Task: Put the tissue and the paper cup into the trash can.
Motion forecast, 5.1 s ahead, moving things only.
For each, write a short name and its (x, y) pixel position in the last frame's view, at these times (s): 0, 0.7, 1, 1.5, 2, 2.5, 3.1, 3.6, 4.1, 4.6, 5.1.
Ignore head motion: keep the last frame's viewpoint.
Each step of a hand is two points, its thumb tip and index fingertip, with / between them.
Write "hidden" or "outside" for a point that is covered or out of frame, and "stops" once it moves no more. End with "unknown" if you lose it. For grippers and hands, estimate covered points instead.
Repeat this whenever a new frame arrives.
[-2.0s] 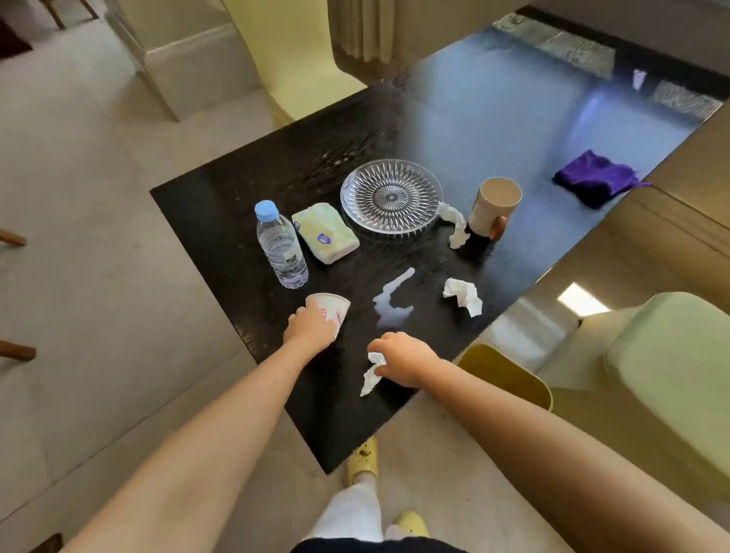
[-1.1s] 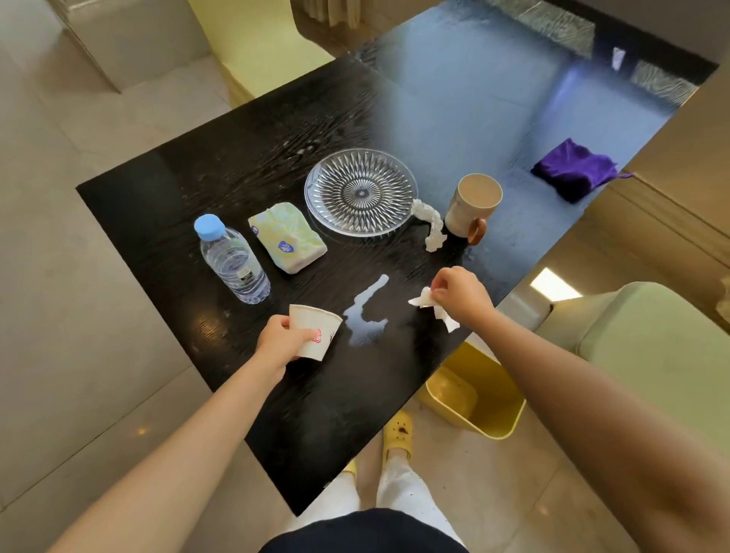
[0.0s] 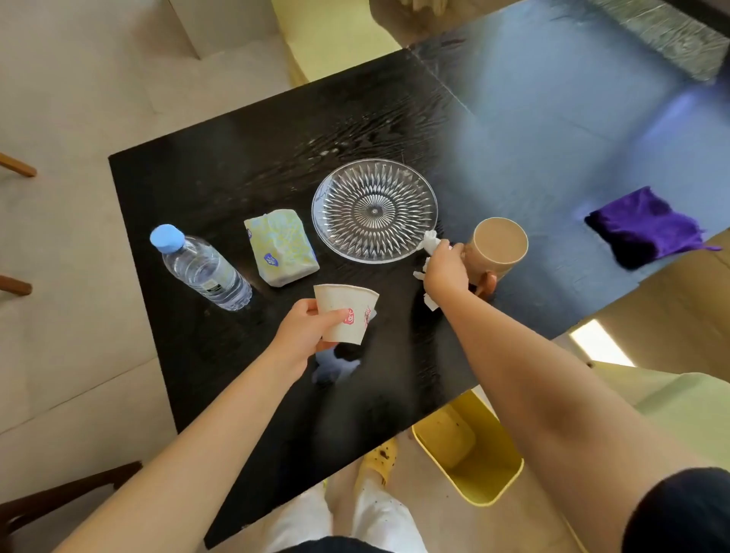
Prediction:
white paper cup: (346, 312) (355, 306) (371, 317) (370, 332) (401, 348) (432, 373) (476, 435) (487, 428) (463, 428) (464, 438) (465, 447)
crumpled white tissue: (428, 291) (401, 280) hidden hidden hidden hidden hidden hidden hidden hidden hidden
crumpled white tissue: (430, 243) (389, 235) (363, 279) (365, 296) (408, 309) (451, 350) (523, 452) (531, 453) (489, 421) (441, 428) (444, 432)
left hand: (347, 313)/(329, 303) (353, 298)/(341, 296) (360, 300)/(364, 296) (358, 310)/(376, 303) (412, 329)/(417, 299) (452, 364)/(452, 327) (525, 454)/(531, 441) (523, 415)/(522, 402) (492, 375)/(479, 333) stops
right hand: (429, 260)/(438, 255) (409, 248)/(407, 240) (384, 291)/(386, 277) (382, 322)/(379, 303) (408, 337)/(417, 330) (449, 378)/(462, 343) (517, 459)/(525, 452) (533, 449)/(528, 456) (488, 423)/(492, 419) (445, 425)/(457, 424) (456, 428)/(470, 422)

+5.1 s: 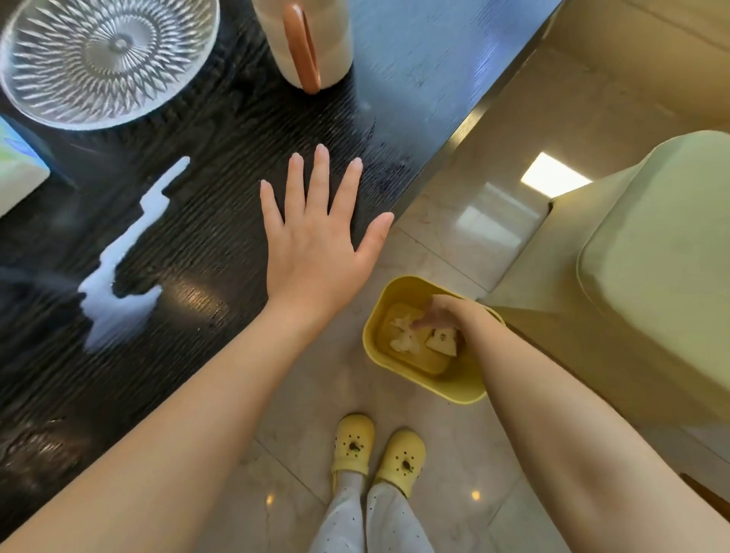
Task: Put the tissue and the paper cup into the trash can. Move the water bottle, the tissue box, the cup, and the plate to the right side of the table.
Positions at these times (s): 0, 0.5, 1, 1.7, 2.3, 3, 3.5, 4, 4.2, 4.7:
green soft tissue pack: (18, 166) (18, 166) (18, 166) (18, 166) (1, 170) outside outside outside outside outside
left hand: (381, 214)/(348, 163) (365, 212)/(339, 158) (71, 199)/(100, 150) outside outside outside unknown
right hand: (407, 329)/(427, 315) (439, 276)/(448, 241) (223, 149)/(290, 101) outside outside outside unknown

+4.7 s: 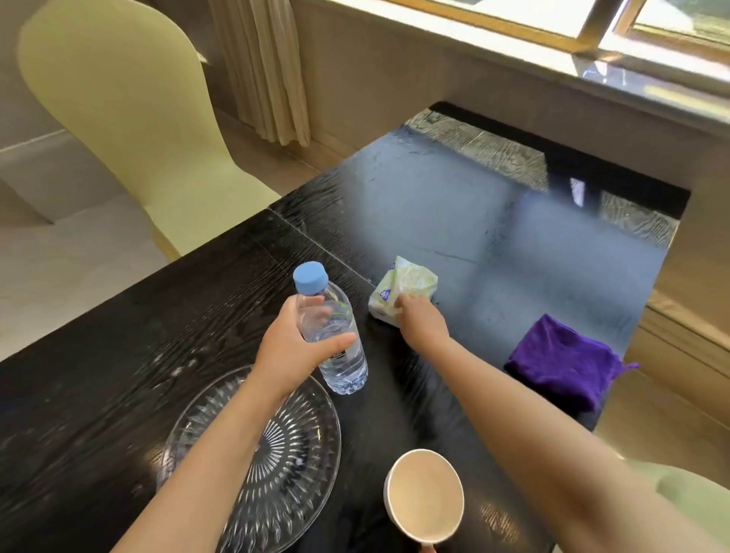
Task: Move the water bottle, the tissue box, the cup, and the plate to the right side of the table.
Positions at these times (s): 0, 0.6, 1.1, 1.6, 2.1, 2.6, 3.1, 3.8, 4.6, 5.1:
clear water bottle with blue cap: (331, 331) (425, 309) (470, 283) stops
beige mug with orange handle: (423, 497) (423, 497) (423, 497) (427, 495) (421, 453) (434, 436) (453, 434) (523, 398) (504, 297) (504, 292)
clear patterned glass plate: (258, 458) (258, 458) (258, 458) (258, 458) (258, 458) (258, 458) (258, 441) (347, 406) (418, 411) (443, 397)
left hand: (354, 335)/(327, 297) (430, 331)/(396, 284) outside/(414, 439) (423, 549)/(427, 448) (447, 505)/(408, 415) (294, 449)/(258, 409) (186, 523)/(189, 511) (289, 480)/(287, 460) (370, 456)/(369, 441) (403, 448)/(384, 430)
right hand: (406, 314)/(401, 302) (410, 339)/(420, 306) (452, 305)/(474, 290) (454, 319)/(481, 296) (459, 463)/(477, 481) (479, 469)/(478, 489) (494, 464)/(494, 486) (564, 432)/(552, 447) (517, 315)/(508, 325) (559, 349)/(559, 340)

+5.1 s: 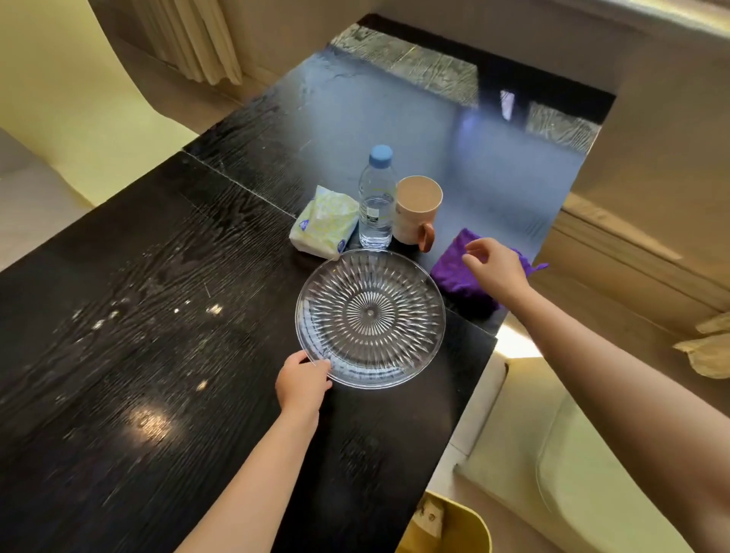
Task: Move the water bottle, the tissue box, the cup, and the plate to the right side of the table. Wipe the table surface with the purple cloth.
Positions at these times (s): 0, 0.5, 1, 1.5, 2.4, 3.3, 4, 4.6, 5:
purple cloth: (468, 271) (489, 266) (494, 258) (540, 236) outside outside outside outside (37, 475)
left hand: (324, 362)/(310, 351) (447, 279)/(449, 253) (452, 260)/(457, 254) (495, 215)/(487, 202) outside outside outside outside outside
right hand: (465, 256)/(467, 248) (483, 297)/(509, 284) (530, 267)/(526, 269) (617, 211)/(594, 201) outside outside (62, 516)/(51, 515) outside (50, 495)/(14, 498)

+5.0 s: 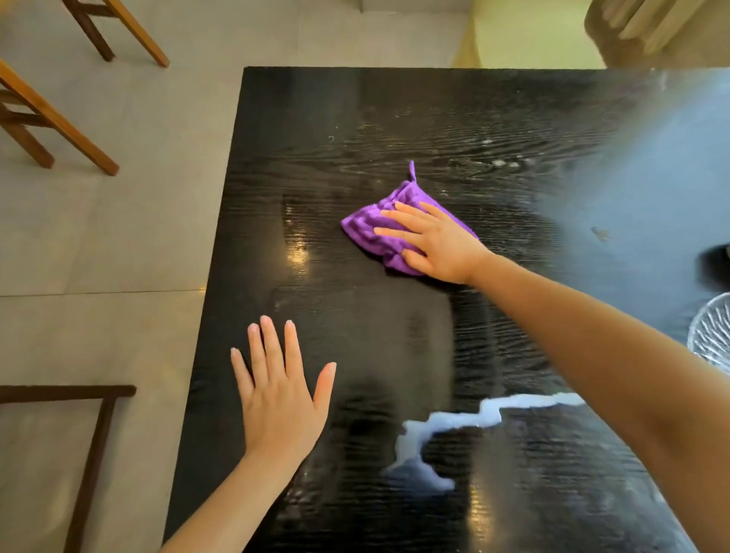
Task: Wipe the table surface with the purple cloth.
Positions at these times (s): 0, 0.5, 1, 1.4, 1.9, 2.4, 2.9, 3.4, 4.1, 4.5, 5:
purple cloth: (405, 230) (514, 251) (585, 323) (579, 374) (559, 389) (441, 455) (421, 455) (399, 424) (326, 345) (539, 489) (419, 530)
left hand: (329, 361)/(286, 328) (331, 447)/(292, 396) (331, 463)/(292, 408) (329, 463)/(292, 407) (328, 457)/(291, 406) (326, 458)/(292, 405) (304, 482)/(280, 425) (308, 480)/(281, 424) (292, 511)/(247, 453) (288, 540)/(248, 473) (286, 542)/(247, 476)
right hand: (403, 251)/(380, 230) (520, 274)/(500, 253) (587, 339)/(572, 316) (578, 383)/(570, 344) (541, 392)/(545, 351) (416, 461)/(417, 407) (370, 474)/(387, 410) (359, 435)/(365, 384) (315, 371)/(292, 340) (528, 509)/(504, 459) (373, 540)/(380, 483)

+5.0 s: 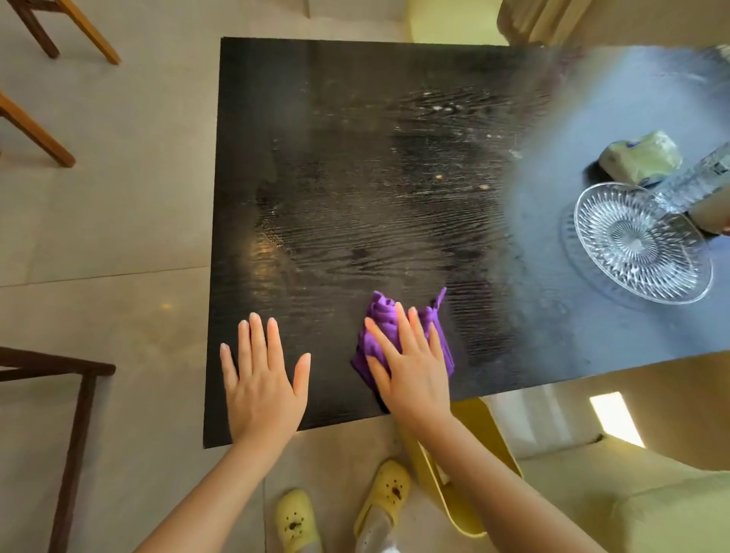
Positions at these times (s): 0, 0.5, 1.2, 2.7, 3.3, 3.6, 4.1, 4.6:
purple cloth: (403, 342) (295, 245) (278, 259) (340, 406) (344, 330) (449, 323) outside outside
left hand: (306, 354)/(266, 326) (295, 371)/(260, 339) (293, 375)/(251, 342) (339, 387)/(325, 375) (353, 338)/(390, 281) (477, 260)/(493, 244) outside outside
right hand: (370, 353)/(371, 319) (266, 255)/(258, 231) (252, 275)/(239, 255) (363, 393)/(358, 370) (391, 322)/(342, 238) (483, 331)/(488, 297) outside unknown

